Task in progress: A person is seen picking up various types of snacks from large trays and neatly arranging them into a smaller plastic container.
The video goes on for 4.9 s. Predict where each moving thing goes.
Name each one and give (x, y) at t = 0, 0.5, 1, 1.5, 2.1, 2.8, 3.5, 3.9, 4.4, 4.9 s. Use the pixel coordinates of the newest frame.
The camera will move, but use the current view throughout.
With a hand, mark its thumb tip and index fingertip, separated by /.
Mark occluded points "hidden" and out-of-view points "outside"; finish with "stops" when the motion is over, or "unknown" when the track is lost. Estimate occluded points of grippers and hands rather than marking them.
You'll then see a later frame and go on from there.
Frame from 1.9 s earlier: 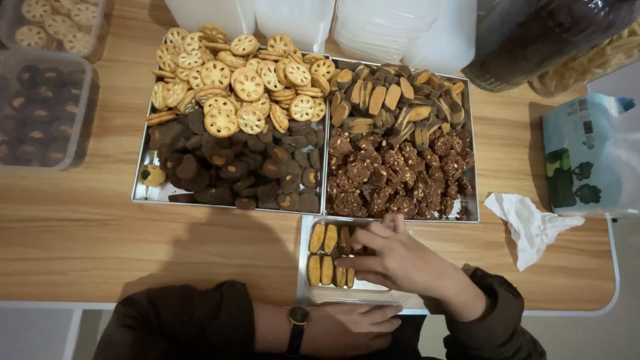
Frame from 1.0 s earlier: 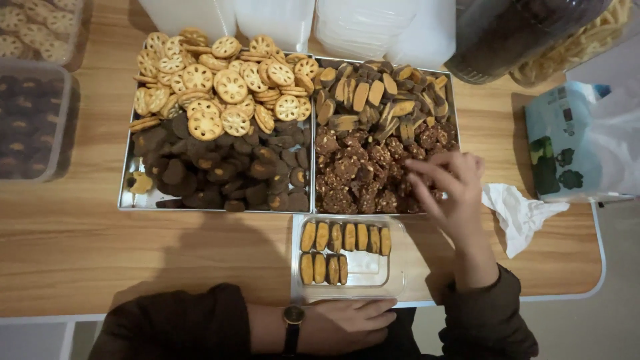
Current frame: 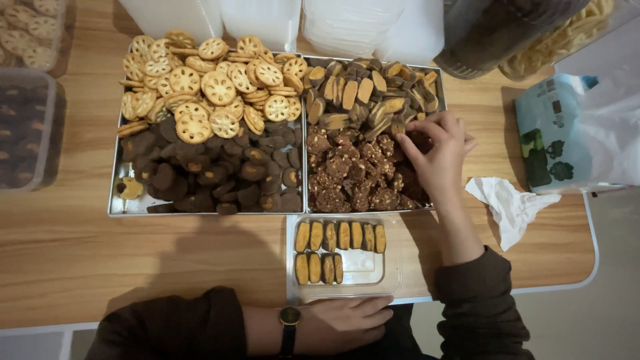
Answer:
oblong yellow and chocolate cookie: (398, 128) (354, 243) (356, 266) (359, 266) (349, 264) stops
right hand: (396, 135)/(406, 129) (357, 239)/(356, 243) (358, 267)/(359, 269) (367, 264)/(367, 264) (356, 267)/(354, 251) (357, 272)/(356, 255) (351, 264)/(352, 254) (350, 264)/(349, 253) (351, 267)/(348, 252) (346, 282)/(328, 247)

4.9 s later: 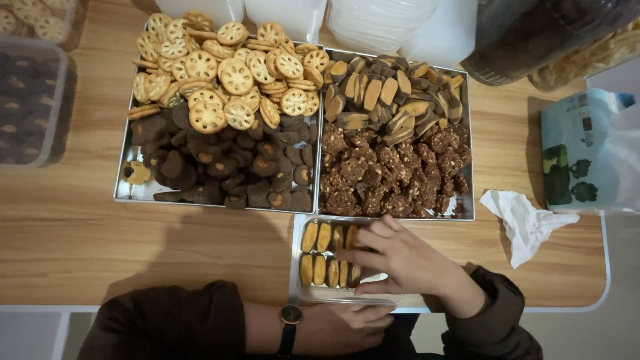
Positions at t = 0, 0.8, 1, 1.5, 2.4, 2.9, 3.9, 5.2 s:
left hand: (377, 332)/(371, 333) (375, 338)/(376, 332) (376, 337)/(375, 332) (373, 337)/(373, 333) (375, 338)/(376, 333) (374, 336)/(374, 332) (371, 337)/(380, 331) (375, 324)/(374, 316)
right hand: (352, 291)/(336, 253) (354, 254)/(352, 234) (352, 252)/(352, 236) (350, 260)/(350, 236) (369, 259)/(360, 230) (386, 260)/(388, 239) (374, 263)/(393, 247) (349, 312)/(368, 287)

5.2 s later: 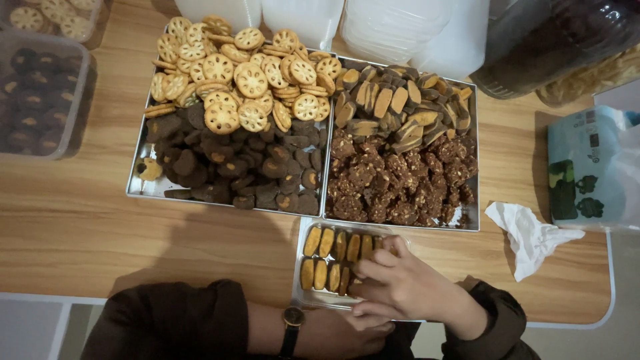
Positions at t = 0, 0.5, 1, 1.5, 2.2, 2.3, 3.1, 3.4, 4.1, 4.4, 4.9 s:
left hand: (377, 329)/(376, 322) (368, 324)/(369, 323) (370, 346)/(373, 339) (369, 338)/(371, 336) (372, 340)/(374, 335) (370, 338)/(374, 331) (372, 337)/(375, 333) (369, 341)/(371, 334) (372, 338)/(371, 334) (373, 339)/(375, 334) (372, 343)/(376, 339)
right hand: (353, 315)/(372, 291) (354, 312)/(368, 292) (360, 293)/(370, 280) (359, 299)/(366, 286) (354, 298)/(344, 271) (355, 296)/(344, 271) (359, 308)/(367, 289) (356, 300)/(351, 285) (357, 297)/(366, 284) (355, 301)/(348, 282) (376, 255)/(373, 235)

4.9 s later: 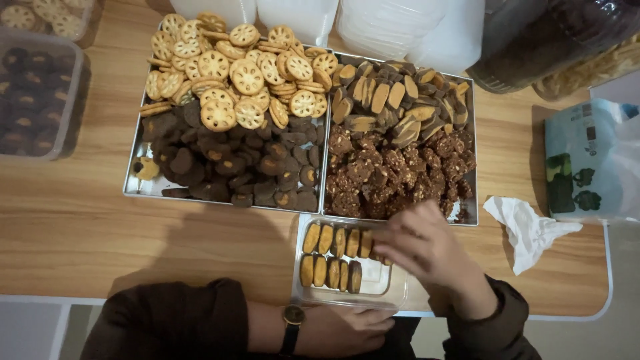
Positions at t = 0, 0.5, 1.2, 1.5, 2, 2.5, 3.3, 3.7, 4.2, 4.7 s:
oblong yellow and chocolate cookie: (407, 135) (406, 140) (425, 159) (389, 247) (368, 276) (388, 271) (392, 281) (381, 288) (374, 273) (369, 276)
right hand: (375, 251)/(371, 232) (402, 148)/(403, 136) (434, 156)/(439, 151) (395, 259)/(390, 245) (368, 289)/(365, 284) (396, 280)/(397, 274) (396, 290)/(390, 291) (386, 299)/(383, 295) (384, 280)/(375, 275) (377, 278)/(375, 272)

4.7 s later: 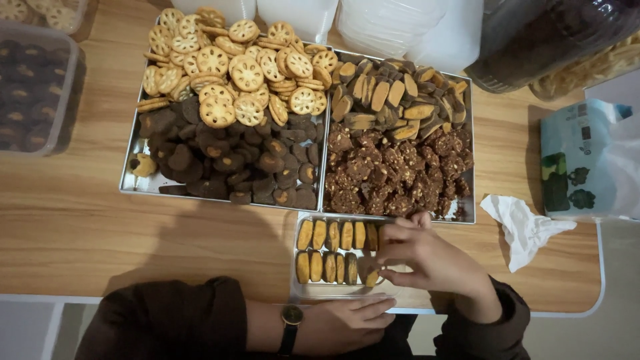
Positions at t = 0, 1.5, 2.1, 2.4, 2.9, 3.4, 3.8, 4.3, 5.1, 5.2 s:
right hand: (377, 274)/(375, 269) (368, 276)/(375, 262) (375, 274)/(386, 271) (372, 273)/(384, 268) (365, 279)/(376, 257) (369, 281)/(376, 256) (365, 279)/(368, 255) (363, 302)/(353, 282) (356, 308)/(334, 278) (360, 305)/(338, 272)

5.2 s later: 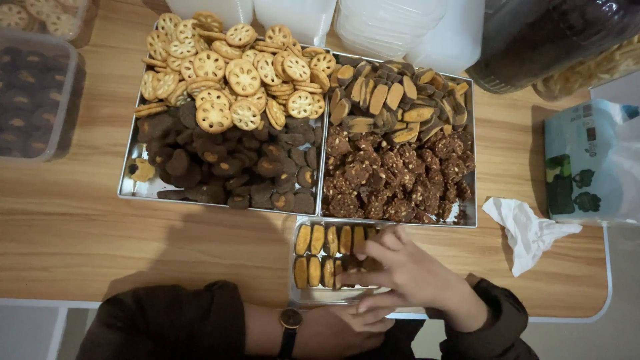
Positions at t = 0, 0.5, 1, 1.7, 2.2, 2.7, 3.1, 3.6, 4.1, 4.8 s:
left hand: (371, 337)/(372, 335) (375, 340)/(376, 336) (373, 341)/(376, 336) (375, 341)/(379, 334) (373, 339)/(376, 336) (372, 342)/(372, 336) (372, 336)/(371, 331) (416, 297)/(426, 293) (376, 329)/(392, 320) (375, 345)/(377, 337)
right hand: (359, 312)/(337, 279) (366, 291)/(360, 267) (370, 289)/(378, 270) (373, 289)/(379, 273) (368, 296)/(373, 278) (365, 308)/(348, 285) (350, 316)/(329, 284) (342, 327)/(313, 277) (322, 327)/(299, 275) (435, 129)/(444, 103)

